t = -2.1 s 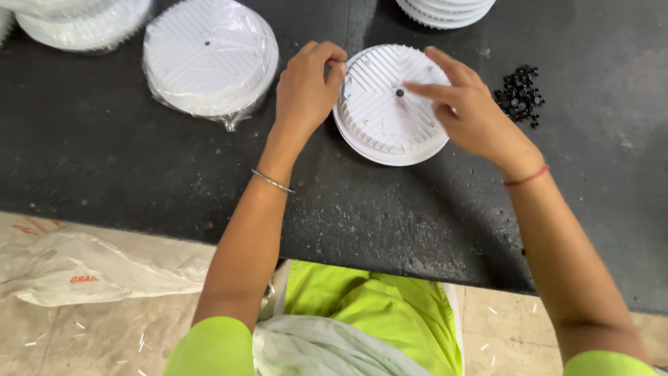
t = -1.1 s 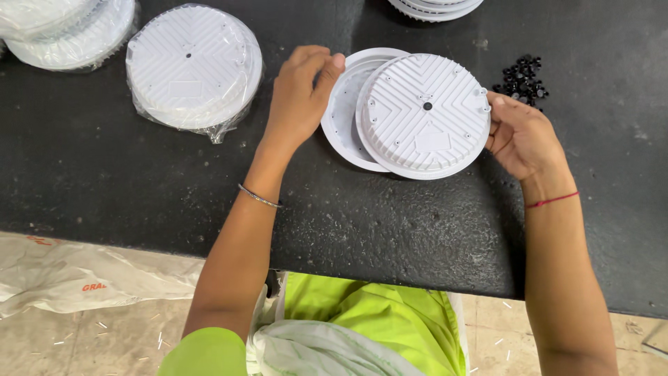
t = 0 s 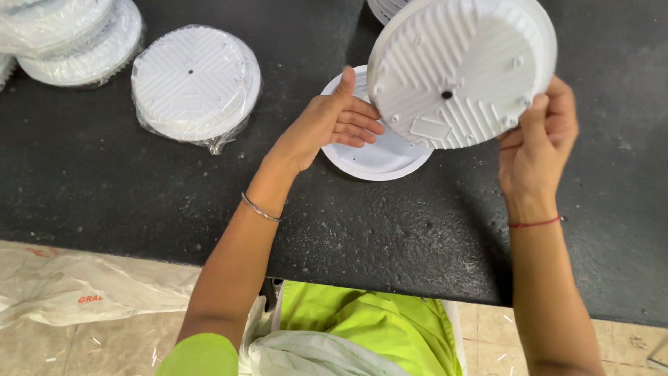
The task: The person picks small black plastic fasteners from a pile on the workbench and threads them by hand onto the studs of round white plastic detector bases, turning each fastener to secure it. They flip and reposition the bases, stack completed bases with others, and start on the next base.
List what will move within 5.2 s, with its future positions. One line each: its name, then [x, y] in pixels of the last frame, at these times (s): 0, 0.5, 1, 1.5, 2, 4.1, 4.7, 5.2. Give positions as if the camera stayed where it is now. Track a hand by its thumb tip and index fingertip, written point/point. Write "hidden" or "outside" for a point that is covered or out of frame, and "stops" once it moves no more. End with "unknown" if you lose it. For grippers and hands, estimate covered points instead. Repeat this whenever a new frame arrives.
round white plastic base: [459, 71] [428, 115] [393, 99] [371, 71] [367, 85] hidden hidden hidden
left hand: [341, 74]/[373, 117] [323, 61]/[373, 86] [323, 65]/[342, 62] [295, 51]/[309, 35] [291, 53]/[311, 46] [265, 40]/[287, 39] [316, 91]/[318, 70] [309, 120]/[318, 78]
right hand: [539, 92]/[525, 84] [501, 116]/[491, 111] [471, 116]/[475, 86] [464, 118]/[466, 89] [412, 148]/[402, 130] [457, 47]/[459, 31] [459, 111]/[449, 99] [446, 121]/[443, 93]

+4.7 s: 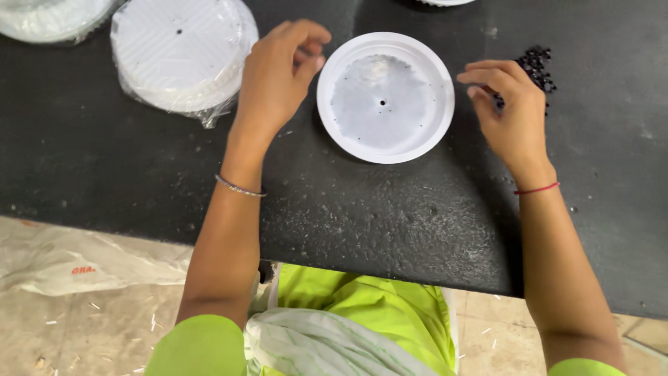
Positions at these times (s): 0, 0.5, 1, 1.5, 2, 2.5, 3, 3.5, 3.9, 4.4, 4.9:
round white plastic base: [385, 98] [385, 98] [386, 99] [387, 98] [426, 84] [412, 84] [384, 111] [382, 110] [383, 110] [388, 110] [406, 121]
small black plastic fastener: hidden hidden hidden hidden hidden hidden hidden hidden hidden [527, 81] [426, 106]
left hand: [320, 63]/[322, 39] [310, 95]/[322, 48] [314, 91]/[331, 59] [317, 87]/[333, 72] [334, 66]/[345, 57] [345, 75]/[356, 56] [343, 71]/[341, 75] [341, 72]/[339, 75] [343, 71]/[339, 74] [347, 74]/[343, 74] [368, 86]/[359, 89]
right hand: [474, 92]/[465, 79] [458, 102]/[458, 71] [455, 107]/[444, 87] [458, 108]/[445, 95] [499, 75]/[497, 72] [482, 81]/[476, 72] [547, 72]/[539, 58] [561, 79]/[556, 67] [530, 90]/[526, 76] [537, 88]/[530, 76] [433, 113]/[429, 99]

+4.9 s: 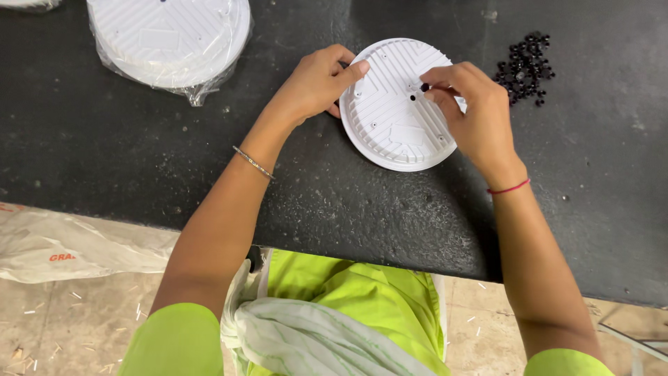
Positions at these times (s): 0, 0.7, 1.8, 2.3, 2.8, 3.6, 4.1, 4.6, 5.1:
small black plastic fastener: [425, 87] [413, 94] stops
right hand: [432, 94]/[429, 78] [420, 100]/[419, 90] [421, 99]/[421, 87] [421, 97]/[422, 88] [422, 102]/[423, 93] [420, 101]/[417, 85] [423, 97]/[418, 86] [419, 99]/[417, 86] [428, 96]/[420, 84]

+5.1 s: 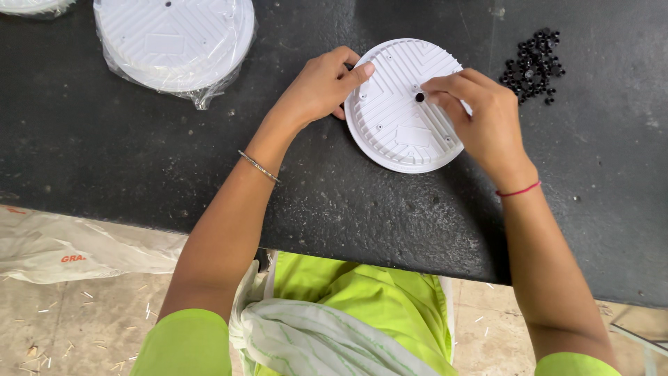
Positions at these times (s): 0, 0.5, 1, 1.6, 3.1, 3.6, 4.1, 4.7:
pair of round white plastic bases: [174, 25] [174, 25] [174, 25] [174, 25] [174, 25] [177, 20] [319, 53] [365, 68]
clear plastic bag: [174, 33] [174, 33] [174, 33] [174, 33] [174, 33] [178, 29] [318, 59] [365, 74]
left hand: [372, 66]/[358, 71] [371, 67]/[359, 71] [372, 66]/[361, 71] [375, 83]/[364, 67] outside outside [254, 10]/outside [298, 12]/[315, 4]
right hand: [435, 99]/[428, 86] [441, 106]/[423, 97] [450, 113]/[424, 103] [455, 111]/[429, 95] unknown

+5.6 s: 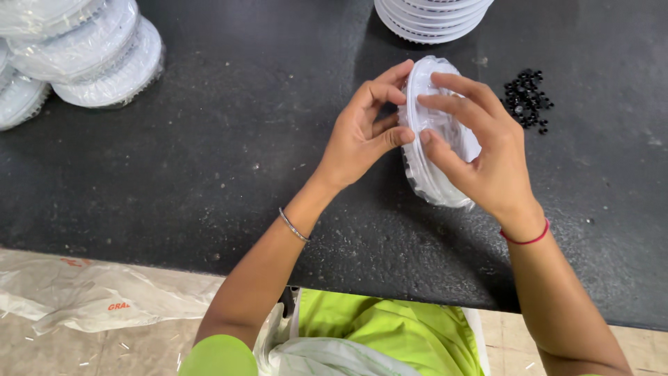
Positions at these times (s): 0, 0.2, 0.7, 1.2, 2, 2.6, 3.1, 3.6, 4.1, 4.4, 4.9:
pair of round white plastic bases: [438, 133] [442, 133] [437, 131] [419, 117] [405, 118] [450, 113] [380, 117] [366, 120] [362, 118] [356, 120] [359, 125]
clear plastic bag: [438, 136] [442, 136] [437, 134] [419, 121] [404, 122] [454, 116] [379, 120] [364, 123] [359, 118] [354, 119] [358, 123]
left hand: [412, 135]/[401, 100] [414, 139]/[407, 111] [403, 119]/[403, 114] [365, 90]/[381, 73] [411, 102]/[427, 66] [451, 133]/[472, 110] [424, 139]/[423, 133] [411, 127]/[400, 130] [397, 113]/[388, 118] [398, 122]/[381, 121] [405, 118]/[403, 114]
right hand: [427, 139]/[426, 104] [432, 131]/[434, 119] [450, 107]/[447, 89] [453, 94]/[461, 79] [430, 139]/[453, 56] [475, 119]/[483, 98] [446, 123]/[448, 113] [432, 127]/[432, 115] [427, 132]/[428, 105] [430, 126]/[427, 121] [433, 123]/[442, 111]

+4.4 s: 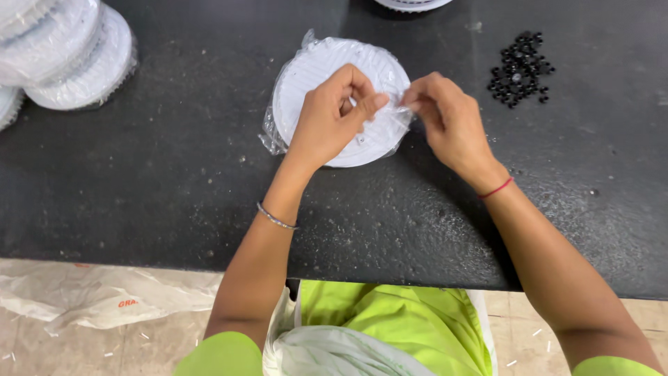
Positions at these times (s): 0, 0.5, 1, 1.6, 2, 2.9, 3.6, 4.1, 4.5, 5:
pair of round white plastic bases: [341, 102] [343, 108] [344, 111] [349, 111] [351, 110] [346, 110] [353, 109] [359, 106] [378, 132] [389, 107]
clear plastic bag: [338, 101] [342, 106] [361, 106] [357, 107] [353, 107] [349, 107] [386, 121] [386, 115] [383, 133] [272, 89]
left hand: [384, 101]/[366, 102] [389, 96]/[387, 93] [391, 93]/[383, 92] [377, 80]/[370, 83] [386, 81]/[379, 83] [375, 75]/[368, 80] [312, 48]/[312, 40] [296, 59]/[303, 52] [319, 65]/[318, 65] [172, 54]/[185, 45]
right hand: [419, 103]/[415, 97] [420, 100]/[428, 86] [463, 73]/[465, 74] [415, 112]/[426, 100] [422, 140]/[429, 123] [416, 144]/[408, 142] [433, 124]/[426, 113] [420, 114]/[412, 93] [439, 105]/[428, 92] [455, 88]/[445, 87]

